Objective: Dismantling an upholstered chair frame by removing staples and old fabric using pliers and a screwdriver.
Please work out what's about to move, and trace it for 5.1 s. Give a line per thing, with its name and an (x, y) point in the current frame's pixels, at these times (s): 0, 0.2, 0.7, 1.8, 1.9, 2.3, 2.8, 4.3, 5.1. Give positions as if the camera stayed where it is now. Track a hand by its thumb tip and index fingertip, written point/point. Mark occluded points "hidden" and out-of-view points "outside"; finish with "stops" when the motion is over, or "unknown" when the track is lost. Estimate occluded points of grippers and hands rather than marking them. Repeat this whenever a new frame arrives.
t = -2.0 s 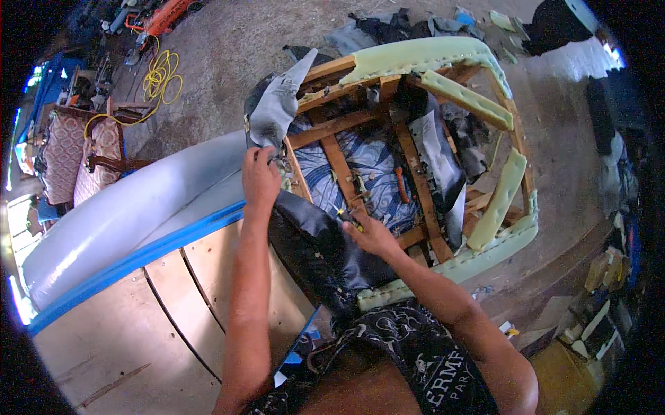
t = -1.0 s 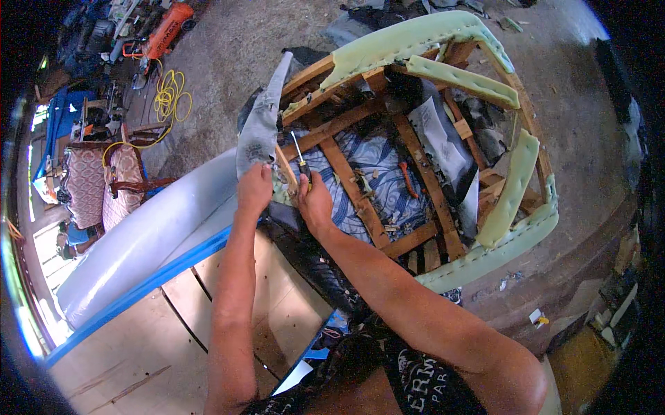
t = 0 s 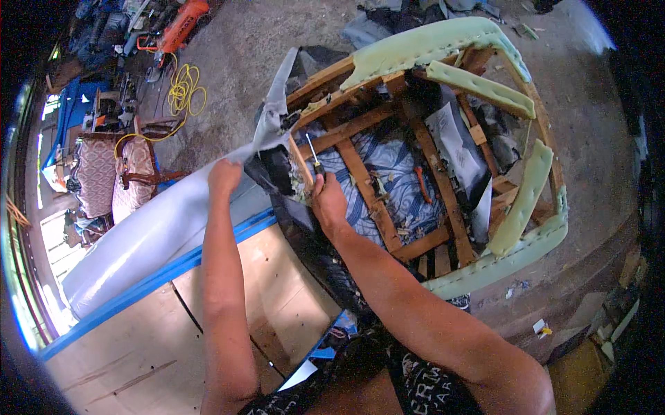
yellow and black screwdriver: (317, 165) (318, 161) (313, 163) (328, 46) (328, 47) (333, 43) (333, 148) (325, 150) (300, 138)
old grey and black upholstery fabric: (270, 127) (286, 101) (259, 119) (263, 107) (262, 108) (267, 108) (265, 114) (264, 114) (258, 116)
left hand: (234, 159)/(229, 155) (281, 120)/(257, 101) (258, 142)/(245, 144) (295, 134)/(288, 137) (295, 135)/(289, 138) (298, 136)/(289, 141) (291, 140)/(284, 146) (283, 144)/(278, 151) (289, 141)/(283, 146)
right hand: (321, 174)/(326, 177) (322, 175)/(327, 179) (321, 177)/(328, 176) (338, 54)/(347, 44) (340, 54)/(349, 46) (343, 52)/(353, 46) (338, 155)/(344, 146) (336, 160)/(338, 146) (325, 149)/(319, 135)

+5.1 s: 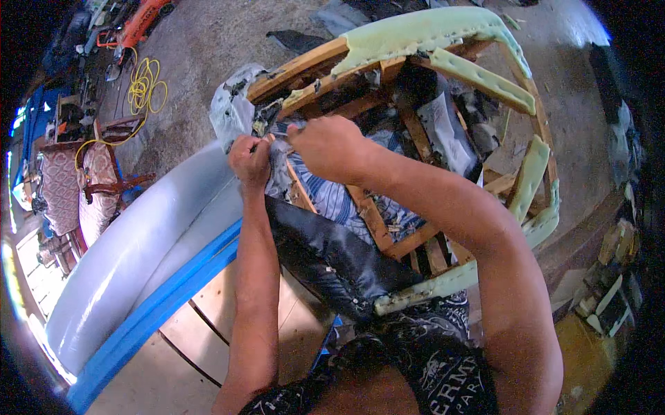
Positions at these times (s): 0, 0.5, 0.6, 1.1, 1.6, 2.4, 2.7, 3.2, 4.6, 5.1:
yellow and black screwdriver: (285, 135) (285, 121) (282, 126) (294, 149) (337, 186) (387, 232) (391, 230) (334, 178) (334, 172) (373, 193)
old grey and black upholstery fabric: (232, 109) (238, 108) (235, 111) (231, 113) (229, 111) (249, 119) (238, 126) (243, 122) (247, 121) (249, 119)
left hand: (269, 138)/(262, 144) (268, 139)/(264, 145) (269, 141)/(264, 146) (267, 137)/(262, 143) (263, 137)/(259, 143) (273, 156)/(259, 146) (238, 176)/(239, 161) (279, 184)/(263, 177) (275, 170)/(274, 161) (285, 177)/(278, 171)
right hand: (315, 146)/(306, 130) (310, 137)/(303, 124) (311, 139)/(303, 126) (309, 157)/(305, 138) (284, 114)/(278, 107) (384, 241)/(390, 229) (389, 245)/(392, 227) (344, 187)/(341, 169) (347, 187)/(342, 162) (374, 204)/(377, 182)

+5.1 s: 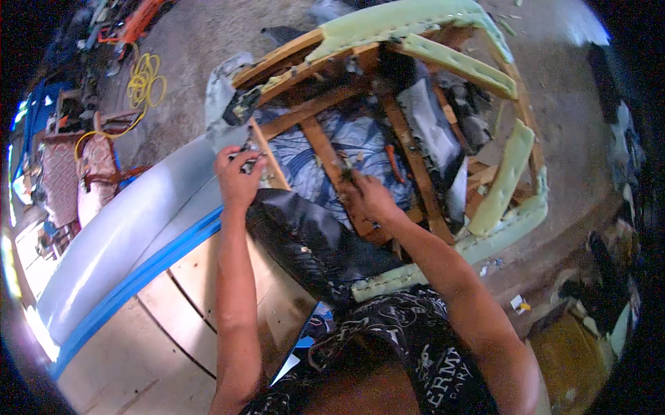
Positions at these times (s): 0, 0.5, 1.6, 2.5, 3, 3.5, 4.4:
yellow and black screwdriver: (348, 178) (348, 192) stops
orange-handled pliers: (393, 163) (387, 155) (313, 177) (292, 139) (299, 147) (302, 151) (301, 157)
old grey and black upholstery fabric: (228, 109) (228, 112) (224, 122) stops
left hand: (261, 163)/(254, 156) (256, 165)/(252, 165) (261, 158)/(257, 160) (260, 163)/(256, 158) (254, 157)/(253, 157) stops
right hand: (351, 190)/(354, 169) (382, 169)/(391, 165) (329, 211)/(323, 199) (321, 155)/(303, 136) (323, 167)/(306, 139) (322, 172)/(310, 141) (318, 178)/(312, 148)

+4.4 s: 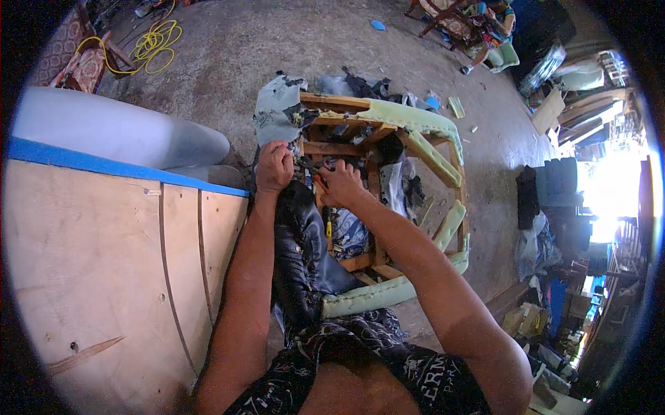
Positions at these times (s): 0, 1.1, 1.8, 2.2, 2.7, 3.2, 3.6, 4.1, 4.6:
orange-handled pliers: (316, 175) (303, 187) (299, 189) (306, 183) (311, 173) (311, 197) (336, 179) (326, 160) (324, 155)
left hand: (287, 151)/(285, 152) (290, 178)/(274, 166) (291, 183)/(278, 164) (294, 172)/(276, 160) (277, 161)/(269, 157) (266, 165)/(261, 162) (272, 166)/(268, 157) (276, 161)/(272, 148) (278, 157)/(273, 144)
right hand: (323, 196)/(325, 173) (302, 177)/(301, 192) (295, 178)/(299, 186) (302, 166)/(310, 169) (307, 192)/(317, 165) (310, 217)/(302, 212) (330, 195)/(335, 175) (341, 171)/(325, 144) (339, 159)/(320, 138)

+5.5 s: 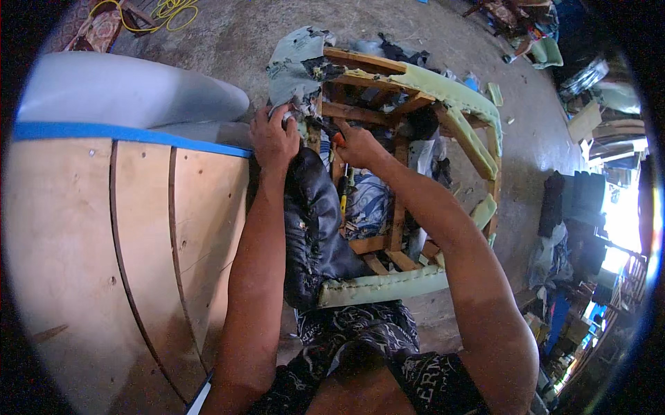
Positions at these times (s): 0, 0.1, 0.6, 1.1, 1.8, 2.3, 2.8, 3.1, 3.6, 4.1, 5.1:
orange-handled pliers: (335, 135) (338, 137) (381, 212) (345, 141) (383, 186) (394, 222) (397, 198) stops
old grey and black upholstery fabric: (295, 71) (303, 71) (296, 69) (287, 69) (309, 51) (354, 61) (299, 51) (312, 63) (298, 69) (306, 55) (311, 47)
left hand: (291, 118)/(286, 106) (293, 118)/(289, 107) (288, 120)/(283, 109) (296, 115)/(273, 99) (300, 74)/(285, 63) (321, 83)/(300, 88) (317, 84)/(292, 94) (319, 101)/(291, 114) (316, 61)/(321, 46) (317, 80)/(314, 69) (324, 77)/(324, 57)
right hand: (336, 145)/(342, 130) (333, 149)/(338, 139) (365, 224)/(369, 220) (337, 151)/(354, 122) (369, 194)/(384, 179) (365, 211)/(370, 199) (396, 62)/(402, 64) stops

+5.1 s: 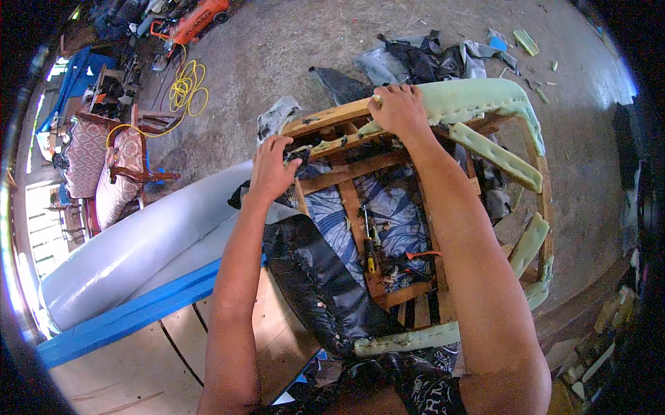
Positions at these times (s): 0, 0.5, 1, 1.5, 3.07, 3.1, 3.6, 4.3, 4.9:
yellow and black screwdriver: (369, 248) (369, 248) (369, 248) (369, 248) (330, 226) (330, 224) (330, 225) (330, 226) (341, 200)
old grey and black upholstery fabric: (272, 140) (274, 154) (270, 162) (269, 161) (272, 166) (271, 164) (272, 163) (270, 164) (269, 169)
left hand: (300, 162)/(291, 141) (296, 194)/(283, 179) (291, 203)/(287, 197) (291, 198)/(290, 195) (289, 194)/(288, 193) (289, 194)/(288, 193) (291, 194)/(289, 193) stops
right hand: (375, 101)/(382, 92) (376, 99)/(384, 91) (375, 98)/(383, 90) (372, 219)/(377, 212) (334, 238)/(341, 220) (336, 238)/(341, 220) (338, 240)/(340, 220) (338, 240)/(341, 220) (347, 212)/(346, 192)

